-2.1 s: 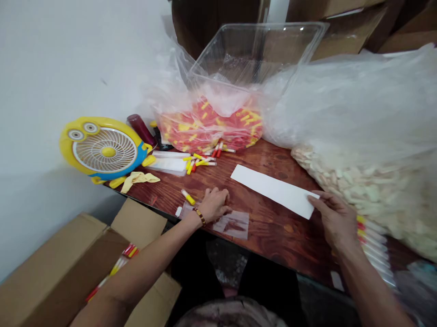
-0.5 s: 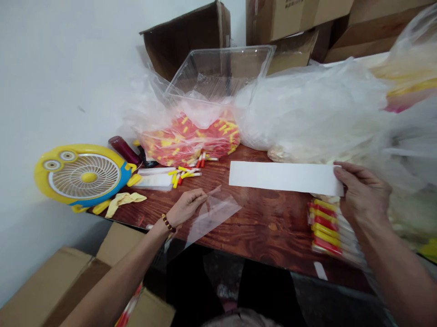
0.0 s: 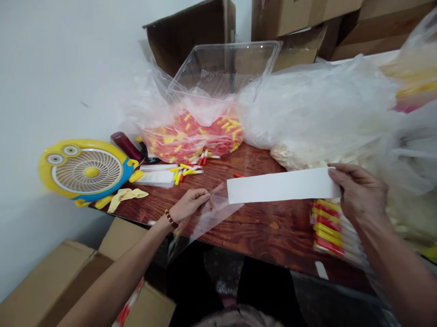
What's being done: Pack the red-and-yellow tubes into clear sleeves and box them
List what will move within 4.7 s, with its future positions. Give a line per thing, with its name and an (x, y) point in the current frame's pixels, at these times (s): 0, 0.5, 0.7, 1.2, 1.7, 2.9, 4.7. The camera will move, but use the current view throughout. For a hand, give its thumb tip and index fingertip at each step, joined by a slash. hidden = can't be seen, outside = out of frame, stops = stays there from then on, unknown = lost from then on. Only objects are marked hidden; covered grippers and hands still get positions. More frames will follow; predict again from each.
white card strip: (283, 186) (265, 198) (249, 208) (224, 224) (216, 230) (223, 233) (228, 230)
clear plastic sleeve: (207, 218) (210, 234) (218, 239) (222, 238) (213, 240) (223, 242) (230, 240)
red-capped tube: (238, 176) (238, 176) (238, 176) (238, 176) (238, 176) (220, 182) (217, 203)
yellow-capped tube: (157, 225) (157, 225) (157, 225) (157, 225) (157, 225) (157, 225) (190, 185)
left hand: (213, 195)/(207, 206) (225, 206)/(220, 209) (231, 205)/(225, 210) (228, 198)/(223, 202) (211, 202)/(212, 202) (222, 195)/(221, 195) (216, 192)/(218, 193)
right hand: (328, 171)/(333, 165) (293, 167)/(292, 164) (269, 170)/(269, 169) (237, 183)/(236, 184) (224, 189)/(218, 185) (222, 180)/(223, 176) (195, 181)/(193, 182)

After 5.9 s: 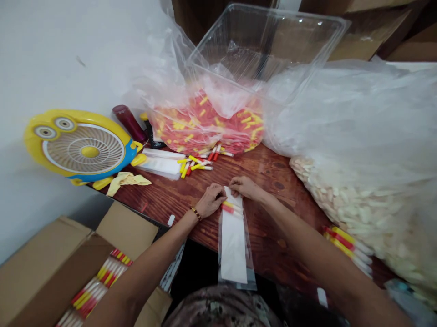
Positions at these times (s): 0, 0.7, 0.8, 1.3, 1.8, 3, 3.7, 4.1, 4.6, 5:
clear plastic sleeve: (235, 245) (228, 237) (228, 237) (228, 241) (229, 242) (229, 237) (228, 243) stops
red-capped tube: (232, 211) (229, 214) (229, 213) (229, 213) (228, 215) (229, 221) (229, 223) (229, 228) stops
yellow-capped tube: (233, 205) (230, 209) (230, 208) (231, 208) (230, 209) (229, 215) (229, 217) (230, 222) stops
yellow-capped tube: hidden (195, 166) (195, 167) (231, 185) (231, 201) (229, 210) (230, 211) (230, 216) stops
red-capped tube: hidden hidden hidden hidden hidden (217, 150) (227, 193) (231, 196) (230, 205) (230, 210)
right hand: (230, 187)/(230, 188) (198, 165)/(196, 163) (194, 165)/(192, 162) (228, 180)/(230, 179) (227, 191)/(226, 189) (215, 158)/(215, 160) (225, 187)/(226, 187) stops

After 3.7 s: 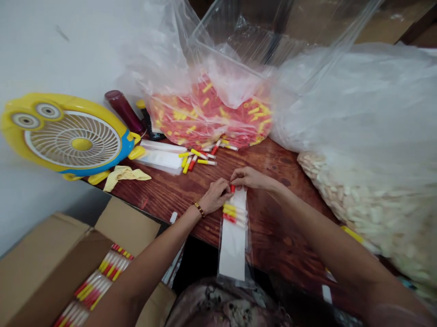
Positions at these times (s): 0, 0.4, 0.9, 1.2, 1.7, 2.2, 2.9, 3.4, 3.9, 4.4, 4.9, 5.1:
red-capped tube: (235, 222) (235, 227) (234, 226) (234, 226) (235, 228) (235, 227) (235, 232) stops
yellow-capped tube: (235, 215) (235, 220) (234, 219) (234, 220) (235, 221) (234, 221) (235, 225) stops
yellow-capped tube: (236, 210) (236, 214) (235, 214) (235, 214) (235, 215) (235, 215) (235, 219) stops
red-capped tube: (233, 191) (238, 194) (237, 203) (236, 208) (235, 210) (235, 210) (235, 213) stops
yellow-capped tube: (206, 163) (206, 163) (206, 163) (206, 163) (206, 163) (205, 163) (232, 192) (239, 199) (235, 208) stops
yellow-capped tube: (199, 154) (199, 154) (199, 154) (199, 154) (199, 154) (199, 154) (199, 154) (199, 154) (199, 154) (199, 154) (197, 155) (216, 160)
right hand: (231, 184)/(232, 184) (234, 185)/(233, 184) (233, 183)/(234, 184) (232, 183)/(234, 185) (209, 161)/(212, 161) (206, 163)/(205, 157) (230, 191)/(232, 190) (237, 194)/(234, 194) (233, 191)/(233, 191) (217, 162)/(217, 165) (202, 157)/(202, 152) (216, 164)/(213, 151)

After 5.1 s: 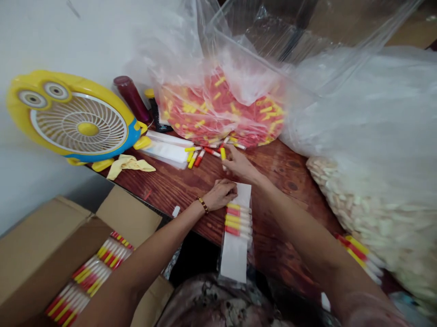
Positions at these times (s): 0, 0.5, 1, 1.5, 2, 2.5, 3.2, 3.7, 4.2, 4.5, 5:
red-capped tube: (238, 233) (237, 233) (237, 238) stops
yellow-capped tube: (238, 226) (237, 226) (238, 231) (236, 233) stops
yellow-capped tube: (238, 220) (238, 220) (238, 225) stops
yellow-capped tube: (223, 157) (241, 189) (243, 200) (239, 206) stops
yellow-capped tube: (237, 144) (237, 144) (237, 144) (237, 144) (237, 144) (237, 144) (235, 143) (239, 152) (240, 164) (245, 185) (225, 166)
right hand: (223, 160)/(221, 147) (237, 186)/(241, 183) (240, 189)/(239, 189) (238, 192)/(237, 191) (237, 192)/(235, 194) (239, 171)/(238, 173) (242, 142)/(244, 142) (243, 157)/(246, 156) (237, 162)/(234, 156) (243, 179)/(243, 177) (222, 152)/(222, 151)

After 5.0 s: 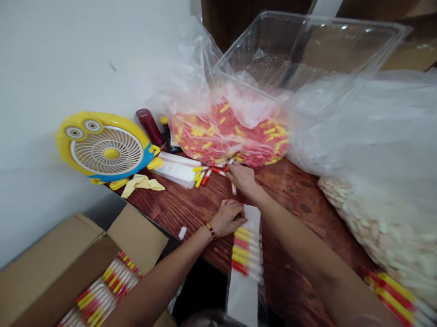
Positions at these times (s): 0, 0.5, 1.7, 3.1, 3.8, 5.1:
white card strip: (245, 265) (245, 265) (244, 266) (246, 265) (246, 264) (249, 254)
clear plastic sleeve: (246, 272) (246, 272) (245, 276) (246, 274) (246, 274) (249, 260)
red-capped tube: (246, 272) (246, 271) (243, 288) (245, 289) (245, 288) (248, 274)
yellow-capped tube: (246, 263) (246, 263) (244, 278) (246, 279) (245, 278) (248, 265)
yellow-capped tube: (247, 255) (246, 255) (244, 268) (246, 270) (246, 269) (249, 257)
red-capped tube: (247, 247) (247, 247) (245, 260) (247, 260) (246, 260) (249, 249)
yellow-capped tube: (247, 240) (247, 240) (246, 251) (247, 252) (247, 252) (249, 241)
yellow-capped tube: (249, 233) (248, 233) (246, 245) (247, 244) (247, 244) (250, 235)
yellow-capped tube: (234, 187) (234, 187) (234, 187) (234, 187) (241, 186) (250, 217)
red-capped tube: (218, 171) (222, 176) (249, 214) (248, 238) (247, 237) (250, 229)
left hand: (247, 220)/(243, 219) (247, 221)/(243, 219) (248, 218)/(243, 218) (244, 218)/(242, 218) (244, 219)/(243, 219) (247, 208)/(245, 209)
right hand: (228, 173)/(229, 171) (222, 174)/(219, 170) (249, 209)/(247, 206) (241, 206)/(241, 205) (239, 186)/(241, 186) (249, 201)/(249, 203)

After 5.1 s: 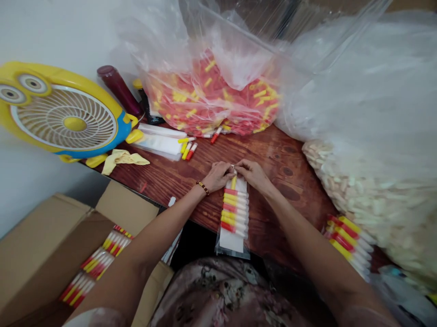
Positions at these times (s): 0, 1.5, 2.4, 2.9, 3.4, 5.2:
white card strip: (234, 213) (237, 206) (237, 207) (237, 205) (230, 187) (280, 144)
clear plastic sleeve: (234, 218) (237, 213) (237, 214) (236, 216) (225, 203) (209, 190)
red-capped tube: (233, 229) (235, 245) (233, 246) (233, 245) (215, 226) (202, 217)
yellow-capped tube: (234, 223) (235, 238) (234, 237) (234, 237) (217, 219) (203, 211)
yellow-capped tube: (234, 216) (235, 230) (234, 231) (234, 230) (220, 214) (205, 205)
red-capped tube: (235, 210) (236, 223) (235, 223) (235, 223) (223, 208) (206, 199)
yellow-capped tube: (235, 203) (236, 216) (235, 217) (236, 216) (226, 202) (208, 193)
yellow-capped tube: (236, 198) (236, 210) (235, 211) (236, 210) (227, 198) (210, 188)
yellow-capped tube: (234, 181) (233, 189) (233, 190) (234, 190) (234, 177) (228, 153)
red-capped tube: (236, 193) (236, 204) (235, 204) (236, 204) (230, 193) (212, 182)
left hand: (233, 175)/(231, 176) (235, 174)/(231, 175) (233, 176)/(230, 176) (226, 175)/(225, 171) (235, 187)/(229, 187) (213, 177)/(207, 176)
right hand: (235, 168)/(235, 170) (240, 179)/(232, 179) (241, 177)/(234, 179) (235, 181)/(236, 181) (242, 164)/(245, 166) (319, 124)/(328, 121)

